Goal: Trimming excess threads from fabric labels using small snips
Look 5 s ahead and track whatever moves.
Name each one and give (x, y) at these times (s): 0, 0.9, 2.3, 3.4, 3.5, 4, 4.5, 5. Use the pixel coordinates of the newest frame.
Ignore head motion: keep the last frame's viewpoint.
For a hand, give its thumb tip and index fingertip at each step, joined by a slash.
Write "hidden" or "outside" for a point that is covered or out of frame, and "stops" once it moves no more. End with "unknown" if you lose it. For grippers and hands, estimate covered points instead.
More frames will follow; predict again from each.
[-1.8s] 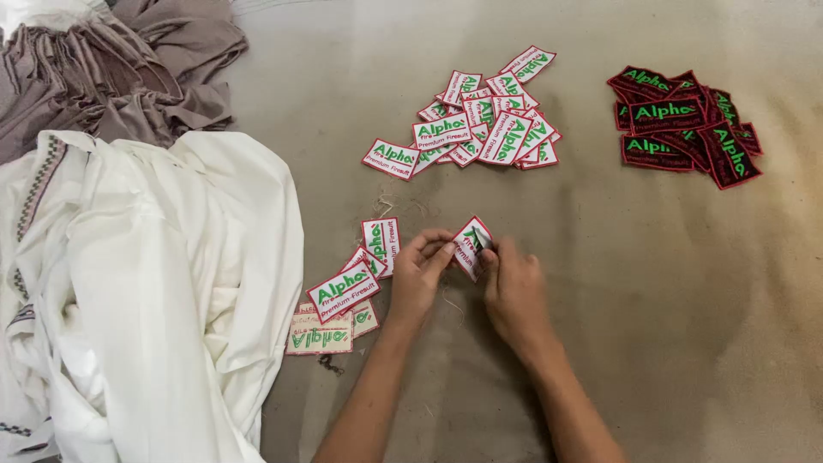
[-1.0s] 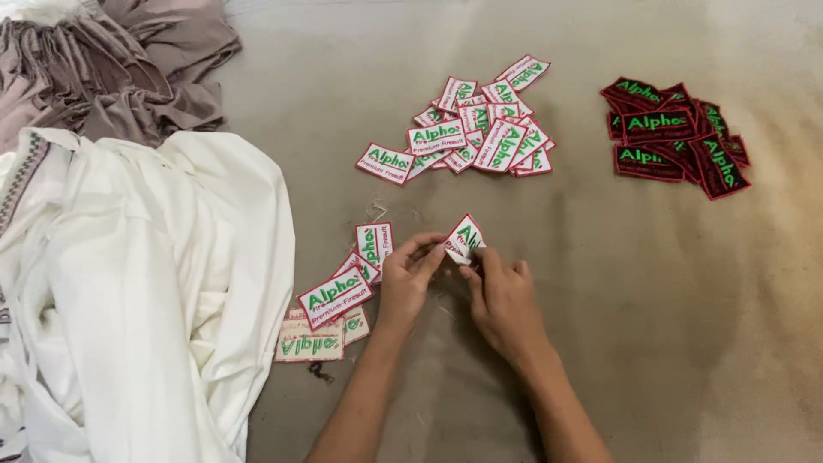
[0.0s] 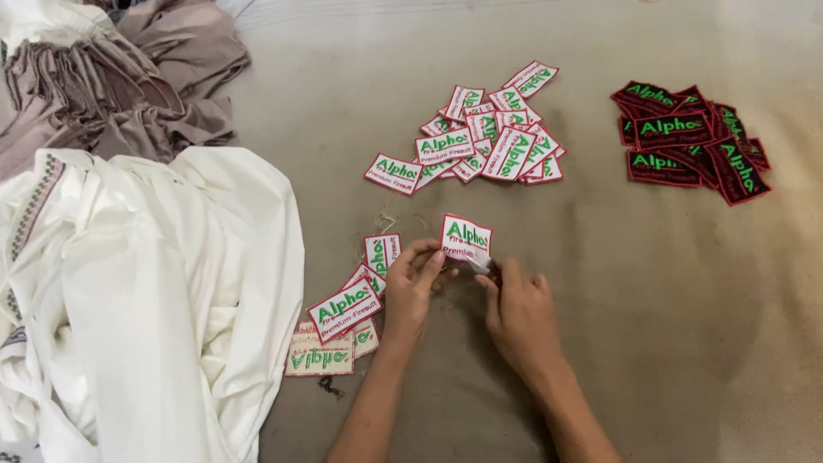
white Alpha label with red border: (465, 242) (480, 244) (465, 241) (450, 234) (452, 234) (453, 237) (451, 237) (464, 237)
left hand: (440, 253)/(441, 246) (449, 253)/(453, 245) (436, 249)/(440, 245) (437, 251)/(424, 234) (442, 251)/(428, 235) (452, 257)/(437, 243) (454, 257)/(439, 242) (456, 256)/(457, 249)
right hand: (480, 279)/(491, 277) (477, 273)/(487, 260) (485, 267)/(488, 266) (467, 281)/(480, 270) (469, 279)/(479, 268) (478, 277)/(480, 274) (475, 278)/(477, 277) (472, 271)/(485, 265)

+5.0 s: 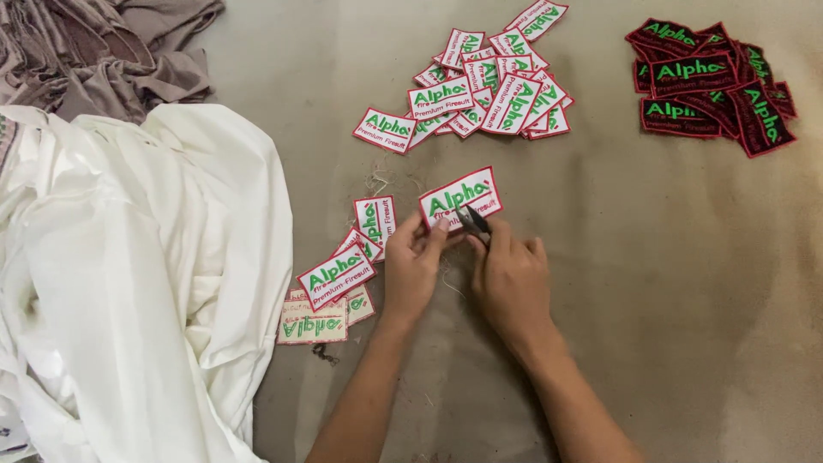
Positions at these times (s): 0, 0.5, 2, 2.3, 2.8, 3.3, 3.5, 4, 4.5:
white Alpha label with red border: (460, 201) (465, 210) (476, 221) (469, 223) (470, 221) (465, 225) (460, 225) (470, 232) (464, 227)
left hand: (452, 221)/(452, 213) (445, 219)/(447, 216) (451, 222)/(459, 218) (453, 223)/(461, 221) (451, 223)/(458, 218) (441, 220)/(449, 217) (443, 219)/(449, 214) (459, 224)/(467, 222) (447, 221)/(451, 218)

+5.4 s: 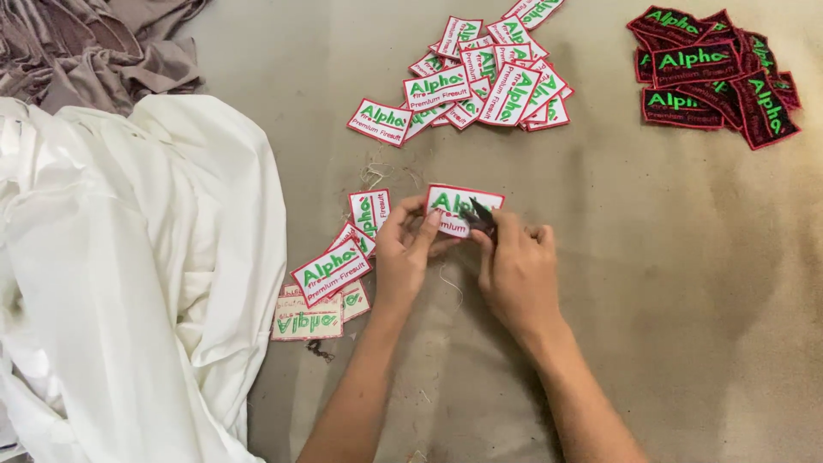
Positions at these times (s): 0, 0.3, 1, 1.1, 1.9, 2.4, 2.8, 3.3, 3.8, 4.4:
white Alpha label with red border: (463, 212) (458, 199) (464, 194) (460, 191) (454, 191) (454, 216) (461, 205) (433, 201) stops
small thread snips: (484, 221) (467, 230) (475, 225) (475, 226) (476, 225) (524, 220) (527, 222) (504, 238) (476, 228) (476, 227)
left hand: (437, 214)/(437, 202) (432, 215)/(429, 204) (449, 217)/(443, 202) (456, 221)/(456, 213) (449, 218)/(448, 207) (437, 218)/(438, 221) (445, 218)/(452, 208) (453, 213)/(447, 206) (448, 213)/(440, 211) (450, 214)/(442, 214)
right hand: (474, 231)/(487, 223) (455, 241)/(473, 235) (461, 236)/(478, 234) (464, 234)/(479, 231) (473, 234)/(480, 238) (482, 218)/(484, 224) (491, 215)/(484, 220) (474, 232)/(489, 223) (464, 236)/(482, 229) (469, 230)/(482, 227)

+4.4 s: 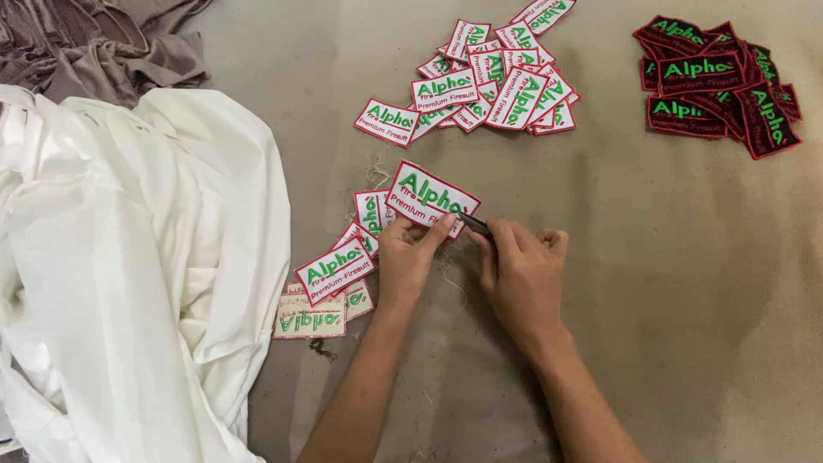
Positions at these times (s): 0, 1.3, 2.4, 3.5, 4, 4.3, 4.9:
small thread snips: (481, 229) (485, 224) (487, 226) (466, 238) (477, 234) (482, 225) (480, 226)
right hand: (474, 231)/(487, 229) (477, 231)/(494, 221) (474, 235)/(489, 227) (463, 243)/(473, 239) (471, 238)/(484, 233) (480, 229)/(491, 219) (476, 236)/(487, 223)

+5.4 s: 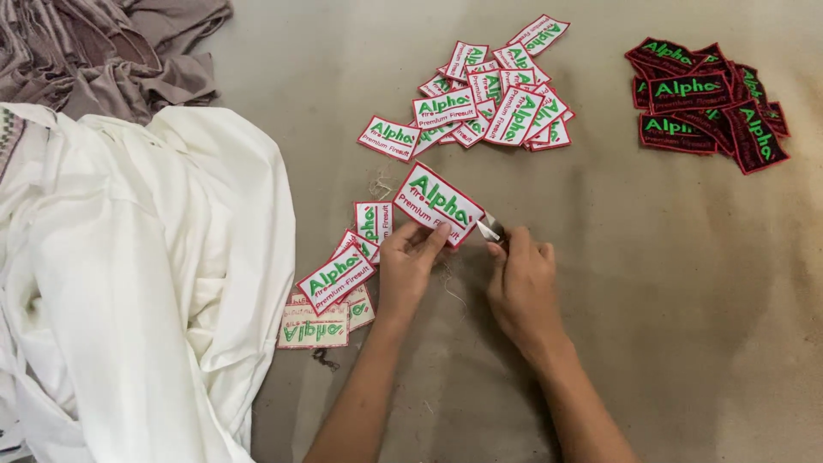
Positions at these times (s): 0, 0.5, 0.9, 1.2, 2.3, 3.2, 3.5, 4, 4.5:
small thread snips: (495, 233) (479, 244) (490, 237) (489, 236) (487, 237) (486, 239) (480, 239) (497, 237) (491, 234)
right hand: (494, 241)/(498, 242) (470, 250)/(481, 246) (481, 243)/(495, 237) (480, 244)/(497, 233) (479, 246)/(495, 235) (482, 245)/(491, 246) (473, 250)/(485, 241) (490, 240)/(496, 242) (483, 242)/(498, 229)

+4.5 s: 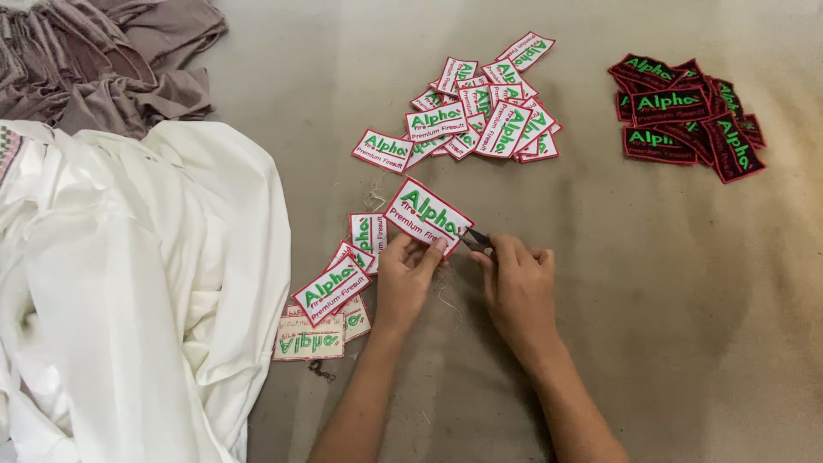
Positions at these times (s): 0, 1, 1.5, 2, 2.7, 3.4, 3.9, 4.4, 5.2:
white Alpha label with red border: (428, 217) (429, 220) (428, 229) (427, 235) (427, 244) (429, 239) (457, 236) (471, 230) (498, 274)
small thread snips: (482, 243) (483, 244) (480, 245) (474, 246) (477, 255) (480, 250) (510, 253) (521, 251) (547, 249)
left hand: (447, 242)/(443, 233) (452, 243)/(441, 233) (455, 248)/(440, 233) (457, 249)/(439, 231) (453, 257)/(439, 246) (460, 253)/(440, 231) (473, 262)/(468, 246) (480, 247)/(478, 238) (471, 252)/(448, 223)
right hand: (475, 251)/(489, 239) (472, 252)/(485, 244) (472, 252)/(482, 247) (471, 254)/(478, 247) (473, 268)/(478, 264) (471, 261)/(484, 253) (481, 250)/(494, 255) (500, 241)/(504, 247) (511, 247)/(514, 243)

